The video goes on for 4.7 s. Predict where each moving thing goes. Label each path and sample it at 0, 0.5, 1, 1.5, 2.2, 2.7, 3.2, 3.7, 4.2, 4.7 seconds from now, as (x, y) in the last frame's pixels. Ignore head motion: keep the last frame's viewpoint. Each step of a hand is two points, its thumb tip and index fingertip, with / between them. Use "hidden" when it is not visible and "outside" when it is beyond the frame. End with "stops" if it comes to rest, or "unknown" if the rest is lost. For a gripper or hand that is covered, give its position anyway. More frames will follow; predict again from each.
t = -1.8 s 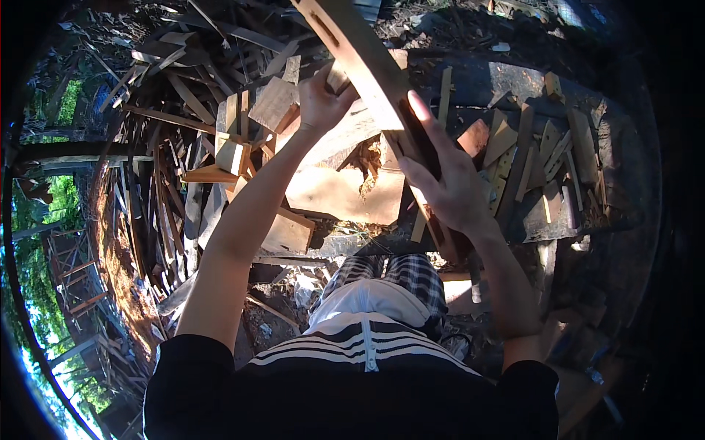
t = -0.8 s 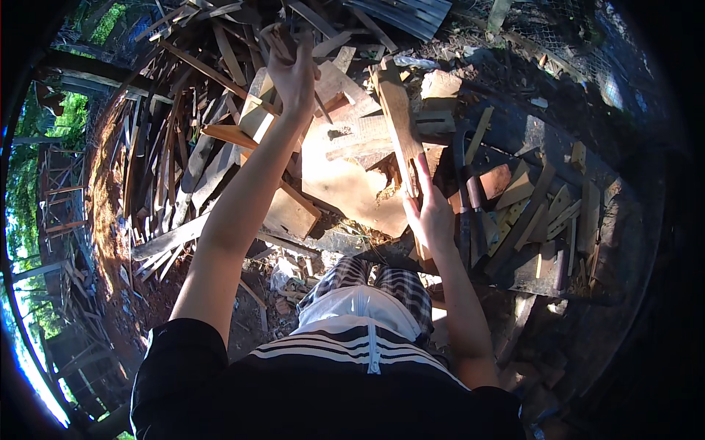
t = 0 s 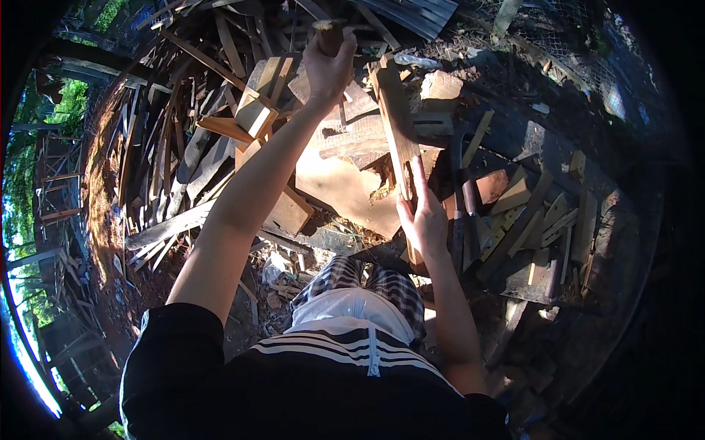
wooden-handled chisel: (333, 64) (356, 59) (362, 64) (352, 63) (325, 76) (323, 73) (348, 65) (357, 71) (322, 72) (341, 76)
long wooden beam with mortise slots: (405, 156) (431, 148) (450, 97) (439, 127) (402, 160) (403, 157) (419, 151) (447, 112) (395, 168) (386, 162)
left hand: (351, 37)/(341, 47) (379, 50)/(369, 48) (382, 58)/(372, 49) (370, 57)/(361, 54) (333, 43)/(330, 52) (338, 47)/(332, 58) (365, 56)/(353, 56) (380, 65)/(365, 56) (333, 51)/(329, 56) (356, 50)/(353, 55)
right hand: (399, 200)/(419, 160) (426, 175)/(449, 131) (445, 137)/(465, 50) (434, 172)/(461, 118) (395, 198)/(414, 157) (396, 198)/(414, 158) (414, 175)/(440, 134) (445, 162)/(485, 70) (397, 206)/(413, 164) (382, 206)/(401, 163)

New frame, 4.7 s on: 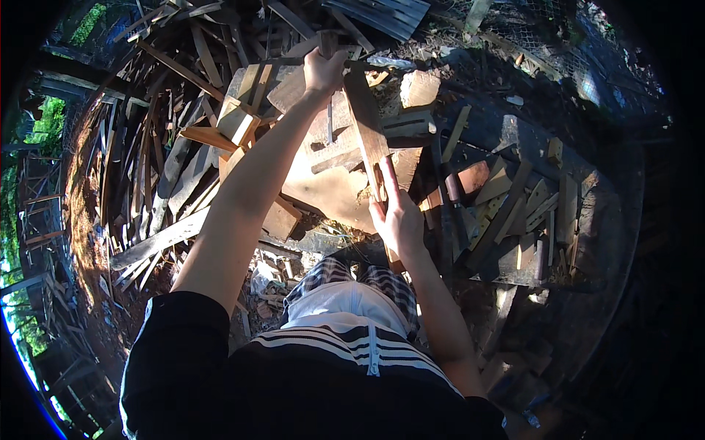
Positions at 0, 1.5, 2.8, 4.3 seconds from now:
wooden-handled chisel: (328, 79) (310, 71) (336, 73) (318, 73)
long wooden beam with mortise slots: (376, 161) (389, 157) (423, 68) (397, 158)
left hand: (342, 53)/(340, 59) (328, 33)/(319, 45) (355, 55)/(337, 56) (329, 41)/(323, 48)
right hand: (374, 205)/(391, 161) (388, 201)/(407, 161) (398, 43)/outside (392, 195)/(413, 156)

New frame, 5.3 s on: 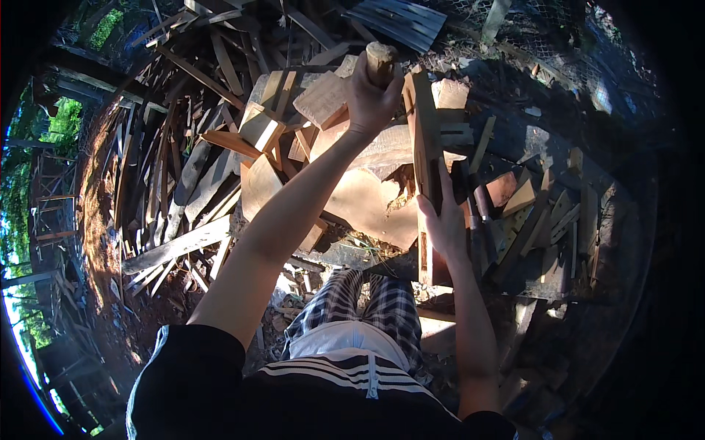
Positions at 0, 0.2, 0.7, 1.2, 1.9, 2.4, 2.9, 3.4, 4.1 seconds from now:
wooden-handled chisel: (378, 81) (374, 76) (383, 80) (350, 74) (305, 86) (330, 84) (349, 80) (360, 85) (311, 91)
long wooden beam with mortise slots: (428, 169) (457, 143) (469, 128) (430, 177) (424, 173) (417, 175) (439, 131) (420, 124) (414, 164)
left hand: (395, 66)/(379, 63) (395, 66)/(380, 61) (409, 72)/(391, 61) (373, 53)/(360, 53) (305, 50)/(299, 60) (345, 52)/(335, 59) (372, 63)/(352, 58) (385, 72)/(364, 65) (303, 59)/(296, 61)
right hand: (419, 199)/(440, 162) (451, 178)/(473, 133) (466, 190)/(510, 88) (427, 200)/(445, 163) (413, 209)/(438, 169) (409, 207)/(435, 168) (434, 184)/(463, 121) (431, 197)/(455, 93) (415, 207)/(433, 162)

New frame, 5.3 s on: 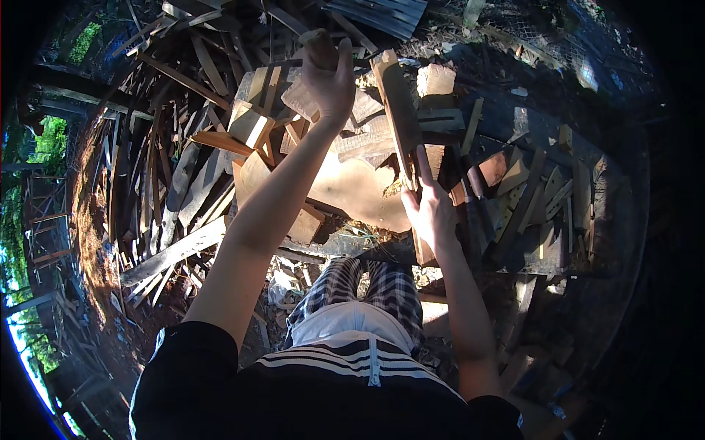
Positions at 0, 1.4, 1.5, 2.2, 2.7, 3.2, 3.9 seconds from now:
wooden-handled chisel: (328, 73) (362, 62) (365, 60) (377, 71) (332, 70) (344, 70) (328, 71)
long wooden beam with mortise slots: (408, 152) (416, 158) (416, 156) (408, 151) (408, 153) (463, 104) (422, 109)
left hand: (349, 43)/(337, 48) (380, 46)/(363, 42) (383, 45)/(367, 41) (406, 58)/(396, 58) (351, 44)/(340, 47) (368, 50)/(349, 48) (348, 50)/(329, 46)
right hand: (408, 193)/(427, 148) (417, 186)/(438, 144) (416, 190)/(435, 148) (405, 195)/(427, 151) (405, 192)/(428, 150) (450, 157)/(493, 82) (426, 168)/(446, 101)

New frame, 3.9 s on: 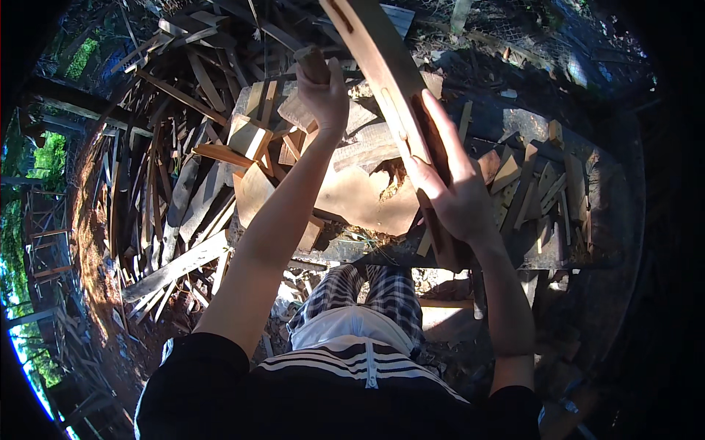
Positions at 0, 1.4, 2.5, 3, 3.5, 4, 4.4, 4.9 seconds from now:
wooden-handled chisel: (319, 81) (310, 89) (306, 89) (314, 108) (295, 108) (293, 123) (295, 122) (295, 128)
long wooden beam with mortise slots: (407, 108) (403, 155) (415, 125) (407, 154) (400, 152) (402, 152) (333, 115) (272, 169)
curved wooden workpiece with slots: (374, 143) (374, 143) (374, 143) (383, 144) (381, 140) (377, 135) (400, 113) (370, 139)
left hand: (337, 60)/(319, 57) (326, 59)/(308, 61) (325, 65)/(309, 64) (306, 80)/(298, 86) (279, 77)/(279, 82) (279, 95)/(280, 106) (314, 104)/(314, 102) (312, 109)/(317, 123)
right hand: (414, 163)/(428, 99) (402, 193)/(420, 152) (424, 176)/(430, 124) (406, 192)/(412, 150) (400, 189)/(412, 150) (400, 186)/(411, 147) (388, 202)/(361, 137) (362, 242)/(304, 203)

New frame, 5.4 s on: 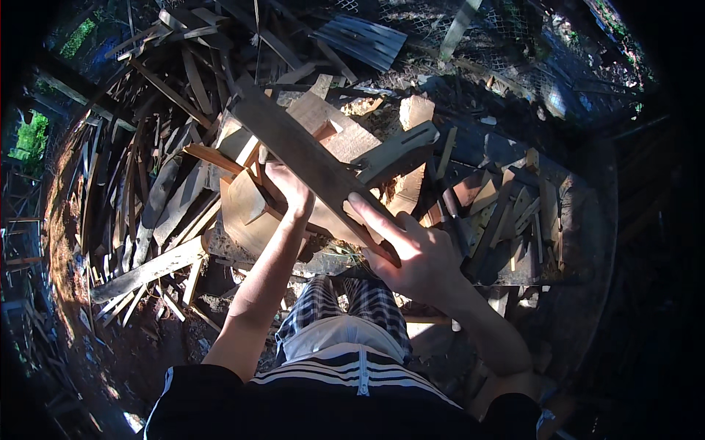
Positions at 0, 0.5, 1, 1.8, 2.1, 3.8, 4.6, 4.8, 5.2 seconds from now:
wooden-handled chisel: (301, 132) (302, 125) (308, 103) (338, 95) (349, 93) (393, 132) (398, 143) (385, 116) (345, 90)
long wooden beam with mortise slots: (322, 176) (399, 181) (392, 175) (392, 177) (390, 177) (461, 166) (474, 185) (436, 192) (419, 187)
curved wooden workpiece with slots: (388, 158) (374, 151) stops
left hand: (293, 137)/(300, 140) (298, 101)/(304, 114) (296, 83)/(283, 78) (359, 84)/(346, 70) (367, 85)/(357, 76) (434, 128)/(430, 116) (431, 142)/(435, 130) (405, 106)/(398, 92) (358, 71)/(344, 69)
right hand: (378, 251)/(361, 202) (396, 225)/(414, 190) (393, 228)/(408, 193) (392, 230)/(407, 196) (392, 229)/(407, 195) (465, 224)/(505, 193) (460, 219)/(472, 198) (433, 215)/(450, 187) (415, 219)/(432, 186)

